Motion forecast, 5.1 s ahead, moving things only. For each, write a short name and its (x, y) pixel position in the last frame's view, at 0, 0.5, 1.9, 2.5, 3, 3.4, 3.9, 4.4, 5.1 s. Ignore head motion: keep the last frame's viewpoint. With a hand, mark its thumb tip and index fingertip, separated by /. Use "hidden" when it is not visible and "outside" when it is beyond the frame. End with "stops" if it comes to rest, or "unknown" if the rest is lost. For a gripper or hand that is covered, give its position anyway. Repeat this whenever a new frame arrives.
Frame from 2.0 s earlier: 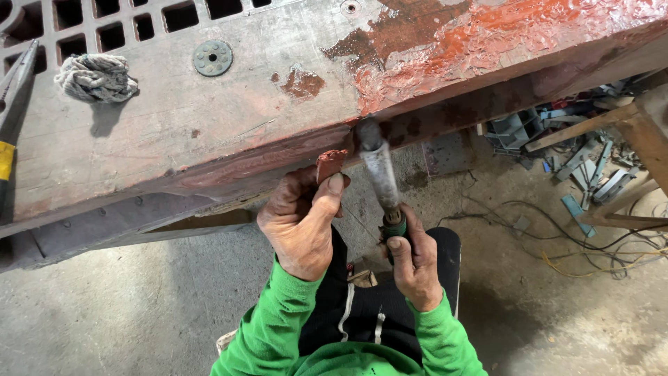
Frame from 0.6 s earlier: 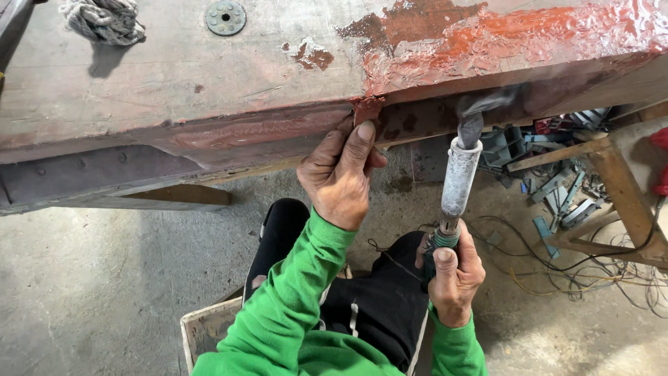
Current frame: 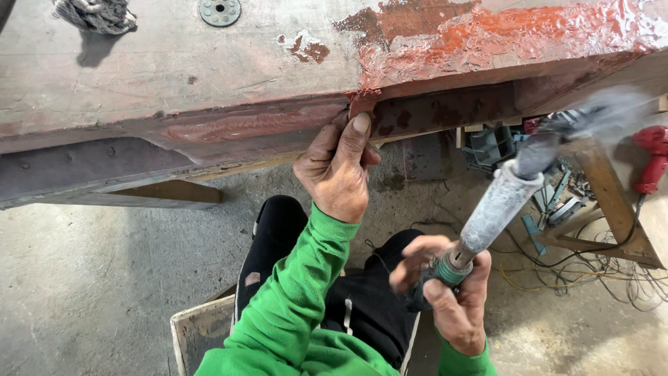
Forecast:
soldering iron with green handle: (478, 235) (448, 213) (436, 199) (436, 193) (434, 196) (432, 195) (435, 194) (431, 211) (431, 209)
right hand: (433, 279)/(447, 248) (440, 267)/(465, 226) (440, 249)/(464, 214) (443, 242)/(465, 206) (442, 243)/(462, 206) (442, 243)/(460, 207) (444, 241)/(460, 204) (444, 271)/(436, 236) (455, 265)/(449, 223)

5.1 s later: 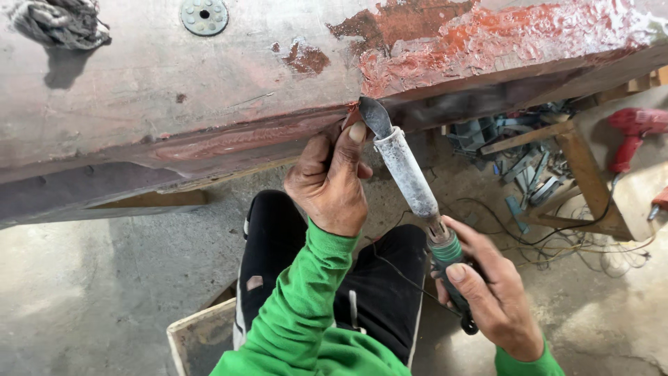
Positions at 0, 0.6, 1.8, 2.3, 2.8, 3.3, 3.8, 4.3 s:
soldering iron with green handle: (427, 209) (426, 211) (427, 215) (437, 210) (435, 199) (438, 196) (426, 200) (424, 194)
small red plastic piece: (352, 116) (365, 117) (361, 126) (372, 122) (385, 120) (394, 123) (403, 127) (483, 122)
left hand: (356, 130)/(354, 118) (366, 133)/(365, 123) (364, 136)/(364, 128) (373, 138)/(371, 130) (382, 135)/(380, 130) (383, 139)/(382, 141) (390, 142)/(387, 141) (420, 170)/(389, 150)
right hand: (455, 267)/(447, 222) (452, 272)/(461, 226) (467, 284)/(470, 234) (465, 268)/(473, 225) (454, 249)/(460, 210) (456, 244)/(463, 208) (437, 243)/(444, 210) (432, 240)/(435, 209)

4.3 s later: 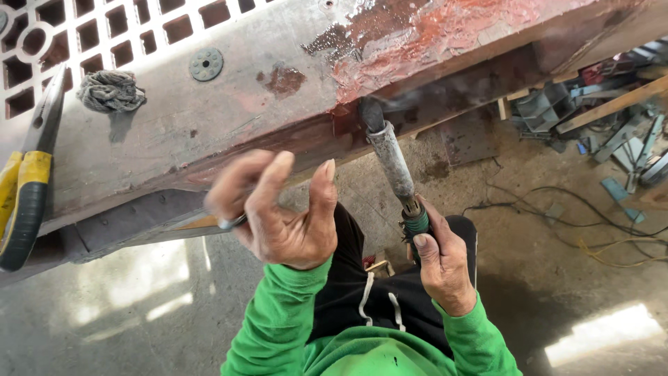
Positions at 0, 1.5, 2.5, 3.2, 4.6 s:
soldering iron with green handle: (404, 189) (390, 197) (389, 199) (410, 187) (409, 186)
left hand: (329, 166)/(282, 153) (327, 121)/(220, 86) (327, 119)/(225, 84) (334, 149)/(325, 133) (337, 131)/(333, 124)
right hand: (417, 234)/(419, 202) (400, 241)/(411, 205) (400, 243)/(405, 209) (417, 231)/(423, 195) (419, 231)/(424, 197)

